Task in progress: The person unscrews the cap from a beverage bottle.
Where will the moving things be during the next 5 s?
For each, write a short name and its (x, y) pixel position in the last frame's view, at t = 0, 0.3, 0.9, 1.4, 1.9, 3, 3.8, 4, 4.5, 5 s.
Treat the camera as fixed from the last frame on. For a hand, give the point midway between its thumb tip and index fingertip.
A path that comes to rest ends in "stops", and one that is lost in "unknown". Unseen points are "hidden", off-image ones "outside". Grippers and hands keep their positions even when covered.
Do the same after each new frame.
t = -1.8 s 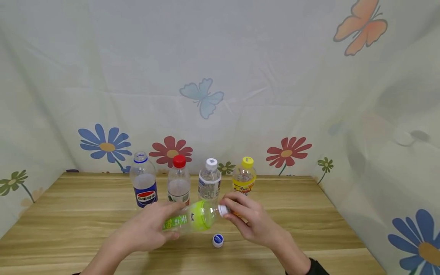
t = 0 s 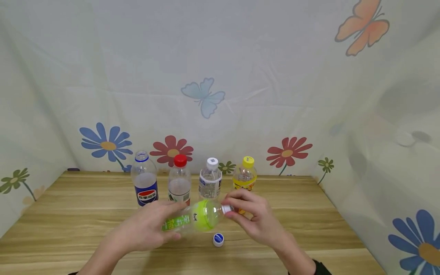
white bottle cap: (226, 209) (226, 209) (228, 205) (230, 201) (229, 201) (228, 204) (225, 209) (225, 210) (225, 209) (227, 207)
right hand: (226, 208) (227, 207) (228, 202) (230, 197) (230, 198) (228, 202) (226, 208) (226, 210) (227, 204) (227, 203)

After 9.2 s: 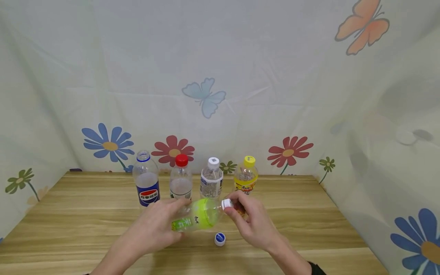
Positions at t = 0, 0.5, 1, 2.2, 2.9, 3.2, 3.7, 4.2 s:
white bottle cap: (227, 205) (225, 208) (223, 211) (224, 207) (224, 209) (223, 210) (222, 212) (222, 214)

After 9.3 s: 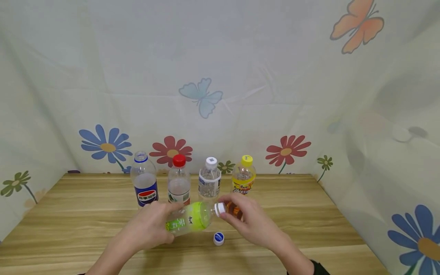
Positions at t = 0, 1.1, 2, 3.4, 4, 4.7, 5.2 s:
white bottle cap: (220, 209) (221, 209) (227, 205) (233, 234) (231, 238) (225, 239) (221, 238)
right hand: (221, 207) (222, 206) (228, 204) (234, 233) (233, 238) (228, 238) (224, 237)

